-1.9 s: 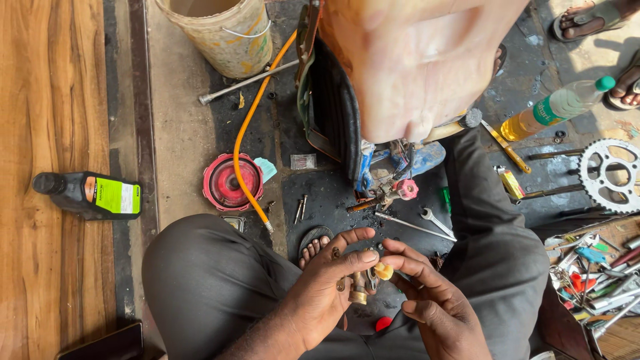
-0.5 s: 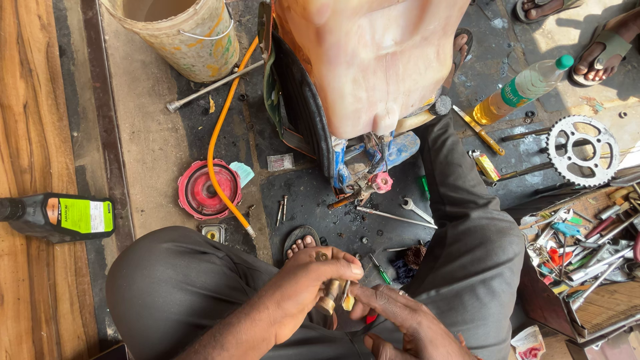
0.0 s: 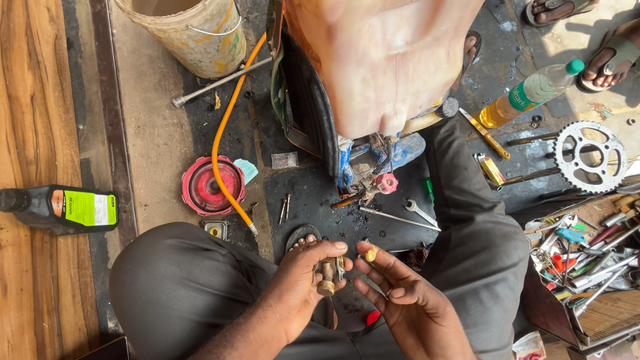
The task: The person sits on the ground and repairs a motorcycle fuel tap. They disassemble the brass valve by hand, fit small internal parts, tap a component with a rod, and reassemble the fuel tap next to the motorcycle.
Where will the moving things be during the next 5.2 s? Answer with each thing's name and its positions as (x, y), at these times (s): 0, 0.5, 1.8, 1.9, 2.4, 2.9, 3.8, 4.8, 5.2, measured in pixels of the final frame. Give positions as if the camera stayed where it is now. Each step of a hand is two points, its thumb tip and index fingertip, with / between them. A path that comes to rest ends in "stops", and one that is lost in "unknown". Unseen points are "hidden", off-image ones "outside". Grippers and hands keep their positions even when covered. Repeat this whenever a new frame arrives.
brass valve body: (330, 273) (329, 268) (347, 269) (342, 265) (337, 259) (334, 267) (344, 279) (336, 254) (332, 270)
left hand: (339, 245)/(340, 250) (332, 236)/(336, 243) (361, 246)/(366, 246) (358, 242)/(365, 242) (360, 239)/(358, 227) (363, 253)/(359, 244) (367, 256)/(371, 252) (348, 227)/(356, 220) (342, 244)/(369, 230)
right hand: (400, 296)/(367, 256) (353, 319)/(354, 257) (405, 311)/(376, 257) (420, 315)/(382, 261) (449, 298)/(367, 261) unknown

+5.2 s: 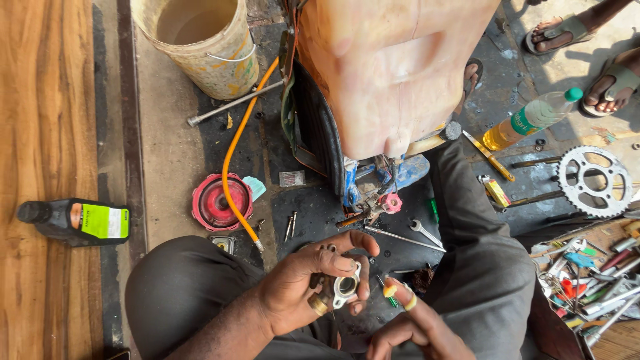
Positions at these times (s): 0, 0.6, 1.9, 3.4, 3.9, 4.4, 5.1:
brass valve body: (335, 288) (343, 276) (331, 291) (342, 268) (341, 266) (343, 267) (347, 278)
left hand: (345, 263)/(372, 250) (369, 265)/(367, 233) (354, 270)/(359, 262) (349, 242)/(344, 230) (345, 240)/(346, 227) (348, 241)/(340, 230) (364, 256)/(362, 245)
right hand: (394, 354)/(389, 288) (366, 356)/(370, 275) (367, 345)/(350, 291) (345, 326)/(357, 251) (355, 330)/(367, 245) (332, 339)/(360, 253) (406, 314)/(384, 252)

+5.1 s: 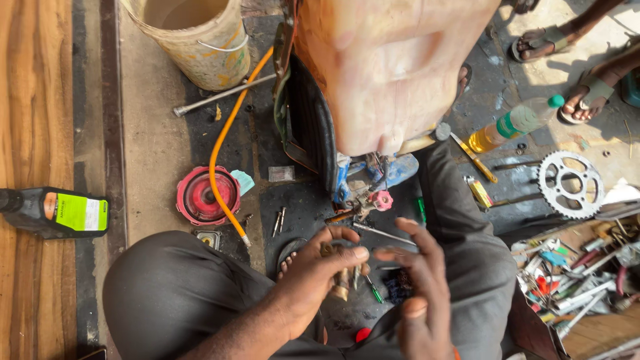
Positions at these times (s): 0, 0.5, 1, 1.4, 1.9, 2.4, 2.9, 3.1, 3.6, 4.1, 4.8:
brass valve body: (342, 273) (259, 238) (315, 254) (346, 264) (480, 264) (434, 231) (455, 257) (434, 246) (403, 226) (415, 227) (401, 245)
dark blue rag: (398, 285) (472, 299) (507, 306) (524, 309) (503, 296) (458, 260) (449, 288) (480, 296) (501, 307) hidden hidden
left hand: (360, 252)/(357, 241) (272, 212)/(277, 209) (320, 233)/(320, 218) (357, 244)/(357, 231) (495, 246)/(480, 233) (443, 215)/(439, 217) (467, 239)/(457, 222) (443, 225)/(437, 212) (409, 204)/(405, 200) (423, 209)/(418, 194) (356, 207)/(409, 219)
right hand: (405, 307)/(380, 247) (522, 284)/(535, 271) (429, 244)/(429, 252) (539, 305)/(513, 305) (469, 305)/(465, 281) (441, 316)/(428, 287) (435, 283)/(428, 267) (484, 302)/(474, 305) (470, 312)/(484, 309) (492, 291)/(510, 280) (383, 268)/(420, 230)

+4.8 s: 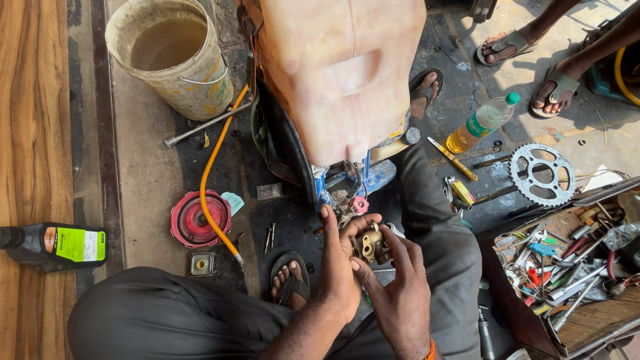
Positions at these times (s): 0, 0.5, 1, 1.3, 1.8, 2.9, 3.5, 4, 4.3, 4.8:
brass valve body: (369, 244) (357, 268) (333, 312) (317, 294) (292, 239) (291, 238) (290, 231) (298, 237) (300, 241) (300, 245)
small dark cylindrical valve insert: hidden hidden hidden hidden hidden hidden hidden (338, 243) (308, 240) hidden
left hand: (323, 213)/(377, 220) (352, 252)/(358, 248) (326, 243)/(351, 283) (317, 240)/(348, 273) (293, 218)/(296, 228) (287, 216)/(289, 224) (286, 207)/(294, 216) (294, 214)/(302, 223) (296, 217)/(306, 222) (301, 221)/(309, 226)
right hand: (353, 267)/(385, 229) (351, 292)/(362, 250) (356, 328)/(330, 283) (337, 297)/(319, 269) (356, 108)/(368, 82) (451, 184)/(456, 171) (343, 257)/(343, 244) (344, 259)/(345, 237) (309, 259)/(313, 237) (326, 260)/(320, 250)

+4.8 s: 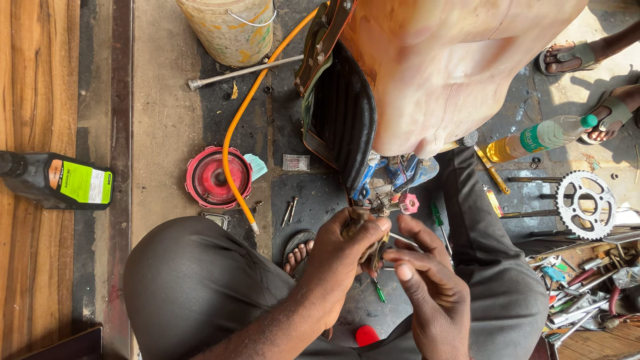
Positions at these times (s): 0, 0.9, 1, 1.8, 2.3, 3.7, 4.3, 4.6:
brass valve body: (370, 245) (394, 274) (395, 274) (399, 284) (396, 278) (371, 249) (376, 244) (379, 248)
small dark cylindrical valve insert: hidden hidden hidden hidden (402, 283) (401, 251) (383, 245) (386, 250)
left hand: (380, 221)/(379, 225) (407, 246)/(408, 263) (408, 246)/(409, 264) (417, 265)/(415, 276) (407, 255)/(407, 267) (361, 214)/(369, 233) (369, 241)/(375, 232) (372, 241)/(377, 228)
right hand: (399, 269)/(390, 254) (407, 274)/(378, 227) (405, 270)/(380, 227) (417, 296)/(388, 243) (399, 290)/(379, 234) (399, 265)/(401, 243) (403, 258)/(396, 228) (403, 257)/(380, 233)

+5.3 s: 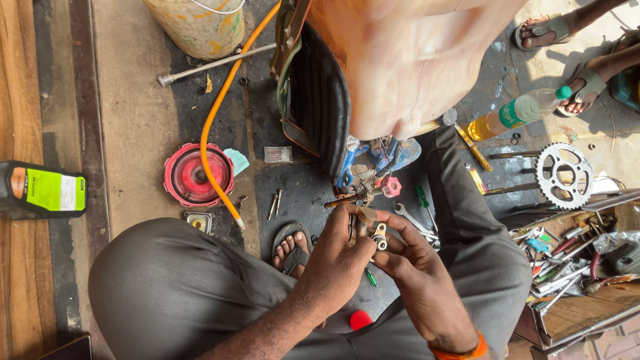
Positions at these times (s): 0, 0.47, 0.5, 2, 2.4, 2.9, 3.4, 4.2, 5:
brass valve body: (370, 232) (371, 237) (370, 236) (378, 248) (365, 234) (359, 249) (333, 237) (336, 220) (342, 200)
valve with pink knob and orange pipe: (367, 195) (367, 195) (367, 195) (367, 195) (367, 195) (367, 195) (367, 195) (360, 204) (347, 188)
left hand: (368, 240)/(372, 217) (373, 250)/(369, 223) (371, 250)/(369, 224) (374, 241)/(377, 236) (333, 204)/(373, 220) (339, 218)/(342, 225) (303, 206)/(343, 227) (318, 194)/(345, 207) (322, 162)/(345, 184)
right hand: (379, 254)/(373, 218) (378, 260)/(377, 220) (379, 261)/(376, 221) (392, 270)/(385, 233) (347, 266)/(383, 213) (340, 270)/(361, 231) (394, 210)/(398, 199) (392, 189)/(376, 186) (371, 205)/(368, 212)

